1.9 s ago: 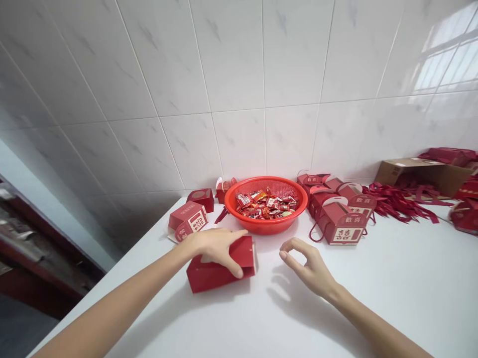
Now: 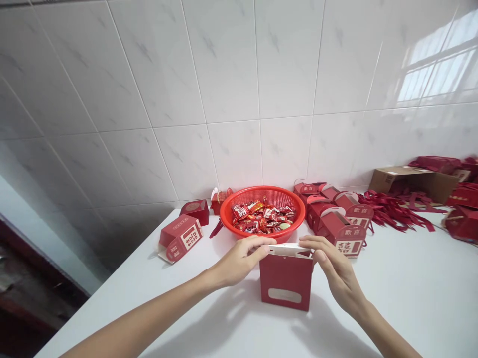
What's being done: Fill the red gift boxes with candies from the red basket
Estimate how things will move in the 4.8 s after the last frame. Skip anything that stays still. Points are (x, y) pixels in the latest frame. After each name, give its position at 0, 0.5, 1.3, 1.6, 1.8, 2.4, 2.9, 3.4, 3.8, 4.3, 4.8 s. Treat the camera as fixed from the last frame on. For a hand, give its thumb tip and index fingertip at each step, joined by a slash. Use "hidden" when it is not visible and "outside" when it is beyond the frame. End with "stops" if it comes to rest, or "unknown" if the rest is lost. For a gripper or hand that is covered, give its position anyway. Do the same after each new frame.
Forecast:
handful of red and white wrapped candies: hidden hidden (275, 203) (271, 198) (276, 198) (276, 200) (273, 201) (264, 207) (267, 204) stops
left hand: (271, 246)/(279, 243) (266, 211)/(270, 214) (273, 204)/(279, 201) (267, 199)/(269, 195) (263, 202)/(266, 200) (252, 230)/(255, 224) (262, 207)/(254, 204) (260, 202)/(254, 201) (248, 189)/(257, 200) (253, 210)/(256, 201) (256, 207)/(257, 197)
right hand: (313, 250)/(299, 243) (316, 206)/(304, 208) (288, 192)/(290, 191) (276, 199)/(276, 197) (277, 196)/(278, 198) (273, 197)/(277, 199) (272, 199)/(276, 201) (264, 209)/(266, 207) (268, 205)/(271, 205) stops

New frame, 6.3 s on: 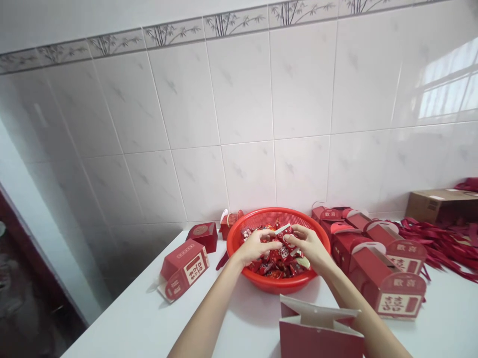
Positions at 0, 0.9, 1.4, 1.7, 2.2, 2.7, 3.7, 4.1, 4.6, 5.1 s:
tall red gift box with window: (320, 334) (320, 334) (320, 334) (320, 334) (320, 334) (320, 334) (320, 334) (318, 351) (293, 313) (294, 318)
handful of red and white wrapped candies: (284, 235) (286, 233) (283, 238) (287, 233) (286, 233) (284, 236) (302, 228) (313, 214) (310, 231) (294, 264)
left hand: (285, 247)/(283, 239) (283, 268)/(287, 254) (271, 230)/(267, 219) (269, 230)/(270, 228) (280, 234)/(280, 237) (281, 236)/(281, 230) (278, 240)/(276, 232) (303, 308)/(316, 314) (282, 279)/(287, 272) (284, 295)/(292, 280)
right hand: (283, 236)/(282, 234) (286, 234)/(288, 234) (283, 238)/(282, 237) (286, 233)/(286, 232) (287, 233)/(288, 232) (284, 236)/(285, 232) (298, 224)/(298, 224) (314, 209)/(314, 208) (306, 227)/(304, 229) (291, 251)/(295, 260)

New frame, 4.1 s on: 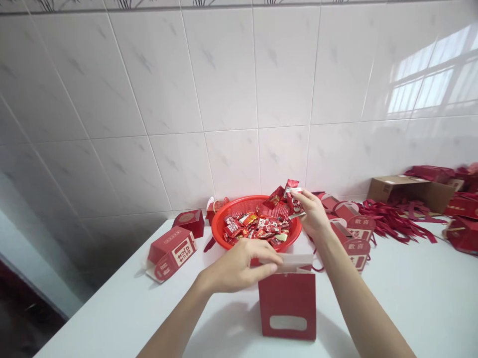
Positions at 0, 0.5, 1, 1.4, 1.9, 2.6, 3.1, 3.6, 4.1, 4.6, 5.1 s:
tall red gift box with window: (288, 299) (270, 277) (271, 280) (271, 281) (271, 280) (270, 279) (264, 265) (260, 249) (269, 256) (268, 267) (287, 221)
handful of red and white wrapped candies: (288, 197) (283, 209) (270, 236) (265, 231) hidden hidden hidden hidden hidden hidden hidden
left hand: (277, 269)/(286, 273) (262, 251)/(266, 246) (262, 263)/(269, 251) (261, 264)/(268, 245) (261, 264)/(268, 245) (263, 262)/(269, 246) (250, 230)/(252, 212) (242, 217)/(234, 203) (250, 223)/(246, 209) (249, 226)/(250, 229) (251, 226)/(255, 226)
right hand: (289, 192)/(290, 192) (280, 205)/(279, 208) (268, 226)/(271, 233) (269, 228)/(263, 232) (272, 225)/(263, 232) (270, 229)/(263, 235) (273, 221)/(267, 207) (269, 221)/(264, 207) (273, 220)/(274, 224) (276, 217)/(282, 234) (313, 193)/(312, 199)

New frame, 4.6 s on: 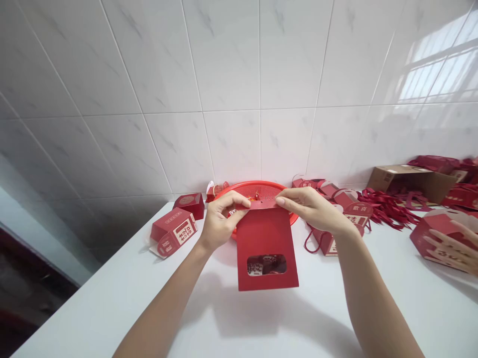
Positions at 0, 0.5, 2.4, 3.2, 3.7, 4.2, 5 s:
tall red gift box with window: (266, 245) (286, 201) (370, 230) stops
red gift box with arched flaps and cream label: (173, 233) (173, 233) (196, 242) (253, 291) (264, 287) (269, 287) (271, 272)
left hand: (249, 206)/(249, 209) (250, 206)/(254, 206) (204, 217)/(199, 217) (272, 236)/(260, 255) (253, 258)/(278, 243) (260, 278)/(268, 253) (243, 294)/(262, 248)
right hand: (276, 198)/(281, 215) (316, 174)/(314, 181) (291, 258)/(284, 248) (272, 288)/(270, 244) (288, 278)/(269, 250) (296, 266)/(288, 263) (295, 261)/(299, 258)

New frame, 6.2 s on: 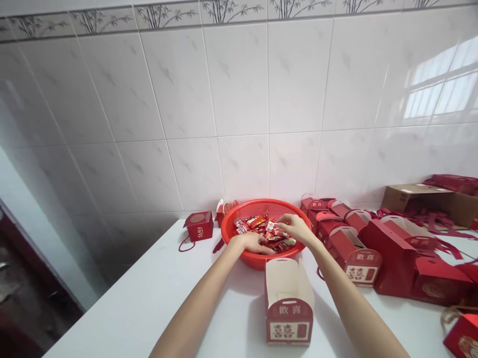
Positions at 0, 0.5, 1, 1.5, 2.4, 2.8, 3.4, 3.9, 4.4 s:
handful of red wrapped candies: hidden hidden (275, 242) (274, 242) (277, 230) (279, 227) (280, 224) (274, 223) (274, 222)
left hand: (276, 255)/(268, 251) (276, 255)/(264, 254) (275, 259)/(272, 251) (272, 259)/(274, 245) (264, 234)/(272, 225) (263, 229)/(270, 220) (262, 224)/(264, 208) (263, 222)/(265, 209) (266, 215)/(265, 213)
right hand: (275, 223)/(276, 225) (276, 233)/(275, 233) (275, 238)/(276, 236) (274, 252)/(276, 243) (280, 242)/(272, 231) (277, 235)/(278, 231) (274, 216)/(281, 220) (271, 223)/(272, 225) (270, 222)/(275, 225)

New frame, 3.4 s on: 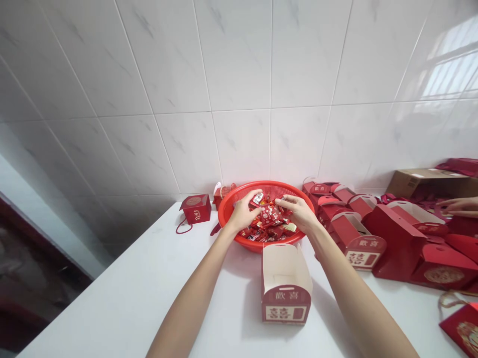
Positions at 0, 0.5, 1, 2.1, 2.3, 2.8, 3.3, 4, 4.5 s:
handful of red wrapped candies: (279, 208) (273, 207) (273, 206) (283, 204) (283, 205) (284, 206) (282, 204) (285, 205) (289, 237)
left hand: (260, 208)/(263, 191) (261, 206)/(264, 193) (265, 199)/(264, 197) (258, 211)/(262, 209) (258, 225)/(265, 217) (262, 233)/(272, 229) (271, 205)/(270, 206) (266, 197)/(269, 199) (270, 221)/(274, 226)
right hand: (273, 200)/(281, 204) (270, 208)/(271, 210) (269, 206)/(274, 209) (276, 197)/(277, 195) (277, 195)/(279, 197) (282, 189)/(282, 199) (280, 190)/(282, 200) (280, 189)/(284, 197) (270, 232)/(272, 238)

